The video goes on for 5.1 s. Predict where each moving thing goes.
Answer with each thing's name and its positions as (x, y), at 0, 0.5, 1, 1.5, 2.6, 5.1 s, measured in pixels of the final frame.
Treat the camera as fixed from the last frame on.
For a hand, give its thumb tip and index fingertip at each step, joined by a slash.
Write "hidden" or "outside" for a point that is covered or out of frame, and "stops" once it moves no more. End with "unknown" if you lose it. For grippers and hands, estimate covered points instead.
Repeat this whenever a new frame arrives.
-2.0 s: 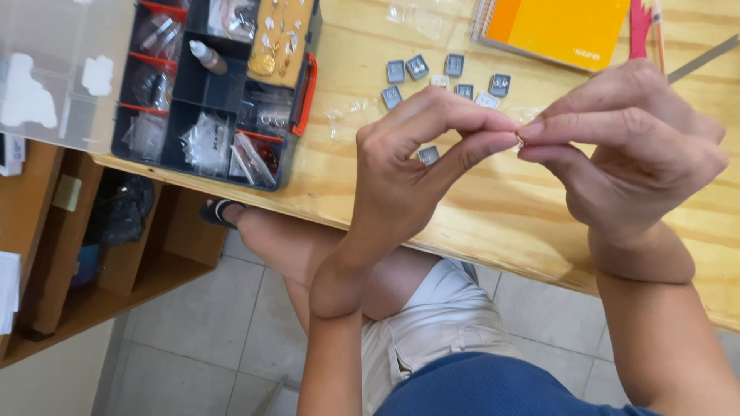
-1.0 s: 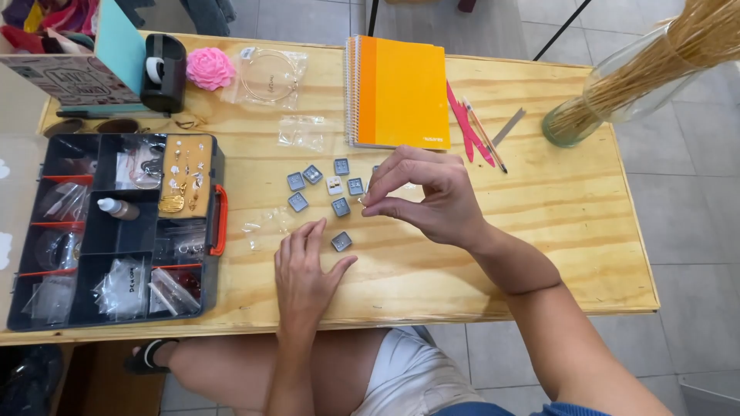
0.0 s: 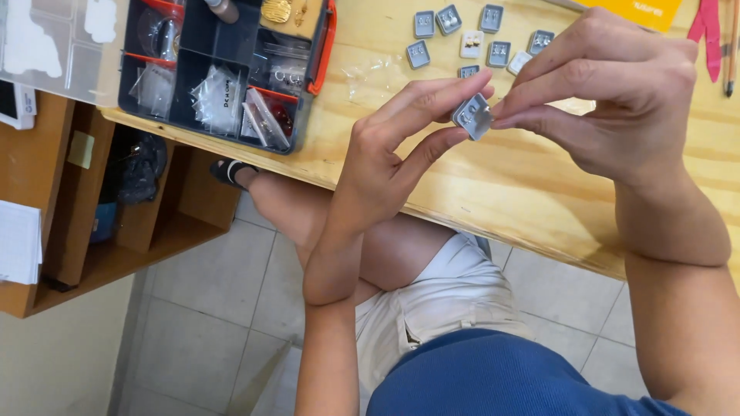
small gray square earring box: (472, 116) (468, 119) (467, 120) (446, 125) hidden (393, 18)
tiny stud earring: (489, 118) (471, 117) hidden hidden hidden hidden
left hand: (463, 127)/(484, 79) (463, 131)/(477, 86) (465, 133)/(476, 87) (444, 133)/(450, 102) (424, 20)/outside (472, 98)/(461, 73)
right hand: (488, 105)/(502, 107) (481, 103)/(478, 107) (476, 102)/(477, 106) (448, 118)/(459, 109) (531, 53)/(523, 61) (545, 54)/(617, 73)

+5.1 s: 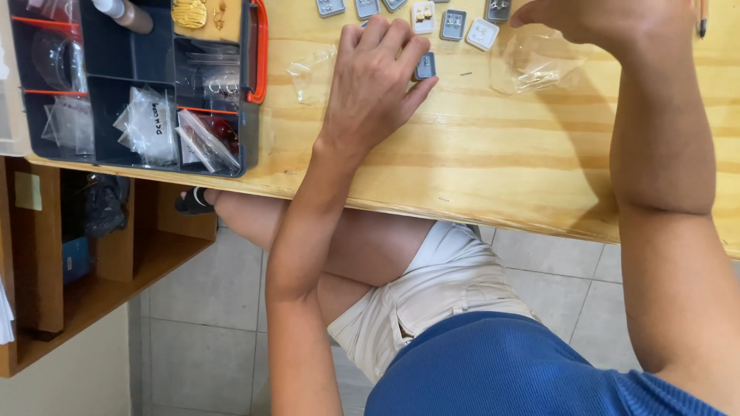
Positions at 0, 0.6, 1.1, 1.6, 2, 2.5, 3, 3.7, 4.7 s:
small white square earring box: (482, 34) (470, 42) (458, 50) (443, 64) (444, 64) (447, 47) (454, 67) hidden hidden
small sparkly stud earring: hidden hidden hidden hidden hidden hidden outside outside (668, 51)
left hand: (435, 77)/(417, 52) (454, 64)/(423, 35) (469, 77)/(449, 24) (442, 87)/(429, 41) (451, 76)/(434, 38) (454, 57)/(442, 30) (452, 84)/(451, 52) outside (639, 51)/(660, 29)

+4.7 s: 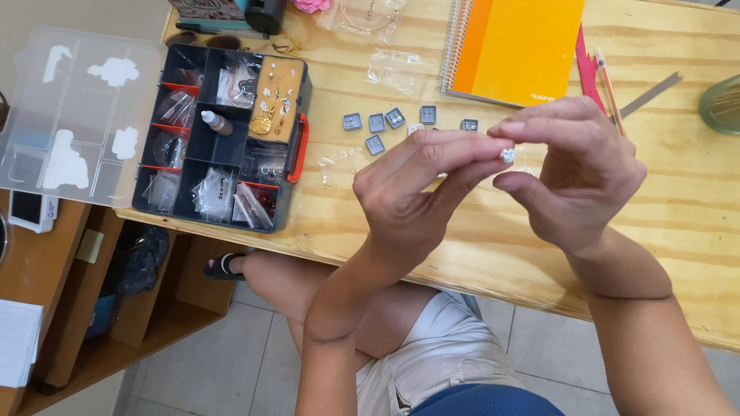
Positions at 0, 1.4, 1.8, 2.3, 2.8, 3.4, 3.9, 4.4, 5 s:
small white square earring box: hidden hidden hidden (436, 171) (432, 137) (429, 152) (430, 152) (424, 156) (427, 166)
small sparkly stud earring: (508, 156) (507, 153) (497, 135) hidden hidden (449, 146) (441, 147) (431, 156) (432, 162)
left hand: (498, 156)/(498, 146) (494, 148)/(487, 140) (470, 144)/(481, 120) (440, 193)/(433, 154) (435, 148)/(430, 123) (432, 163)/(423, 135) (439, 163)/(424, 134) (433, 168)/(416, 142) (433, 175)/(423, 150)
right hand: (499, 175)/(514, 128) (493, 151)/(500, 125) (488, 134)/(509, 123) unknown

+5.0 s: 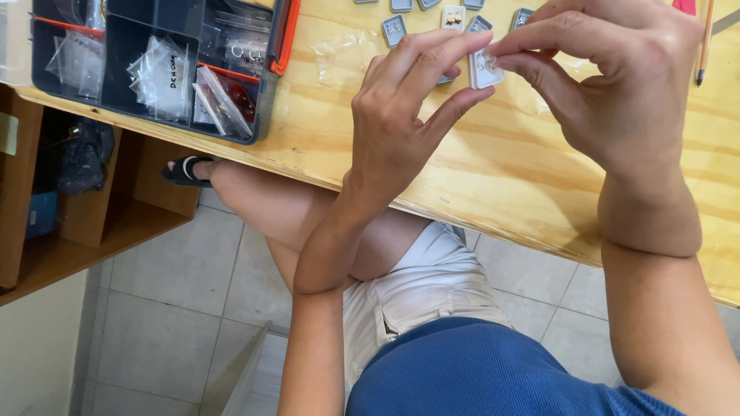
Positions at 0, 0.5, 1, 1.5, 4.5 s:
small white square earring box: (484, 66) (480, 66) (470, 68) (471, 76) hidden
left hand: (489, 83)/(486, 40) (486, 83)/(480, 41) (476, 81)/(469, 40) (475, 86)/(472, 49) (442, 137)/(435, 130)
right hand: (487, 33)/(501, 49) (480, 27)/(508, 44) (483, 48)/(482, 47) (469, 50)/(489, 64) unknown

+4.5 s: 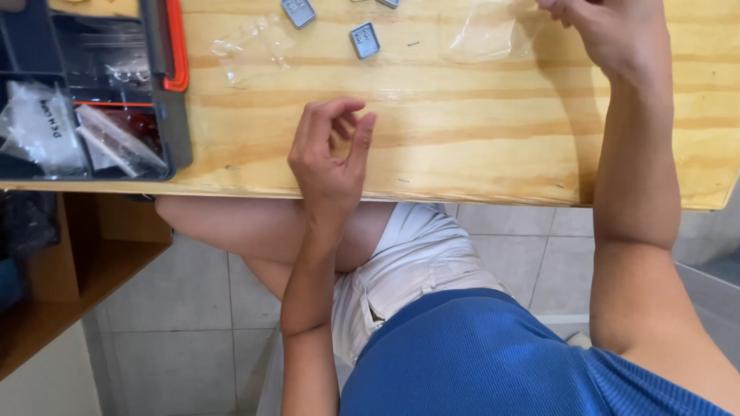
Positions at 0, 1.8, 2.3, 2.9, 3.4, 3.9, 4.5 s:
small gray square earring box: (364, 40) hidden (359, 119) (376, 87) (380, 85) (387, 89) (382, 85)
left hand: (371, 113)/(362, 107) (340, 114)/(324, 153) (375, 143)/(338, 101) (379, 105)/(357, 75) (382, 105)/(364, 71) (398, 105)/(374, 73) (384, 104)/(367, 72)

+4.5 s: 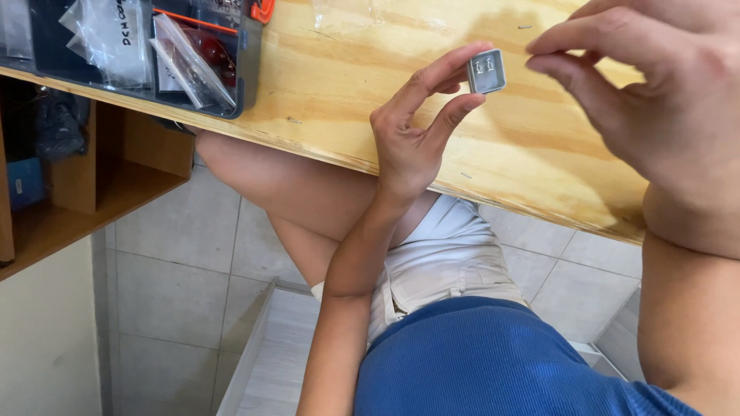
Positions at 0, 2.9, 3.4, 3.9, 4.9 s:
small gray square earring box: (486, 72) outside stops
small clear plastic bag: hidden (490, 18) (489, 136) (502, 146) (475, 85)
left hand: (483, 93)/(476, 54) (409, 68)/(425, 12) (440, 140)/(443, 117) (486, 148)/(512, 101) (452, 130)/(441, 58)
right hand: (523, 42)/(537, 48) (503, 12)/outside (534, 156)/(549, 124) (520, 140)/(503, 118) (552, 45)/(553, 31)

